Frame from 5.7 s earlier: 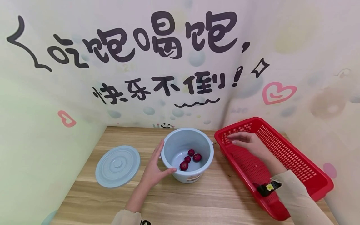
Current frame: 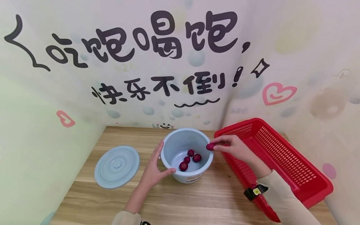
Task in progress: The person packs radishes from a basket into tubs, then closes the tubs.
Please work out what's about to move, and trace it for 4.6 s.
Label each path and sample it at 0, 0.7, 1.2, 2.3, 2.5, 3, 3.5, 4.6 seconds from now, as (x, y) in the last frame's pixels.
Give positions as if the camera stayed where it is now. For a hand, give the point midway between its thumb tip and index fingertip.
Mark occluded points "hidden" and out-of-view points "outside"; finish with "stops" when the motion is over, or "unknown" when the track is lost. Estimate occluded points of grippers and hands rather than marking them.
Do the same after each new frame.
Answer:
small red radish: (210, 147) (174, 167) stops
small red radish: hidden (255, 188) (255, 188) (255, 188) (255, 188) (255, 188) (255, 187) (254, 179)
right hand: (211, 145) (217, 147) (230, 151) (256, 171) (255, 175) (251, 184) (253, 190) (253, 179)

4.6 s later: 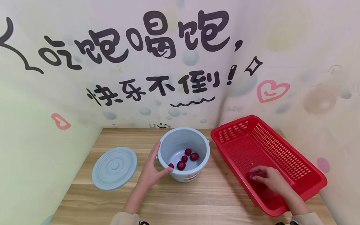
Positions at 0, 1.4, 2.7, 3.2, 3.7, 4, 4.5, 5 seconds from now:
small red radish: (251, 176) (237, 157) hidden hidden hidden hidden hidden hidden
right hand: (250, 175) (238, 157) (207, 154) (218, 154) (232, 156) (239, 159) (249, 164) (255, 165)

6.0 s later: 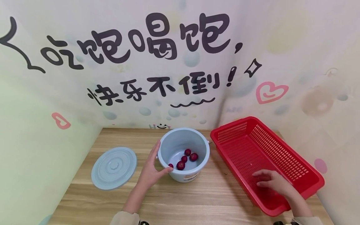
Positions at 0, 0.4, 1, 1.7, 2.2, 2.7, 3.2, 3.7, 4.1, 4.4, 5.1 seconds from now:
small red radish: (261, 184) (254, 184) (252, 182) (248, 177) (244, 164) (223, 157) (201, 155) (187, 167) stops
right hand: (253, 180) (250, 186) (249, 185) (250, 177) (246, 165) (224, 156) (208, 151) (194, 154) (173, 161) (155, 170) (135, 174)

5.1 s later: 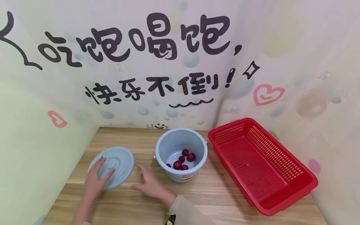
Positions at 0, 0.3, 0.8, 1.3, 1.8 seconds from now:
light blue round lid: (111, 167) (113, 167) (112, 167) (109, 152) (161, 140)
left hand: (110, 163) (99, 166) (91, 170) (85, 157) (131, 148)
right hand: (133, 174) (129, 172) (128, 172) (130, 164) (181, 150)

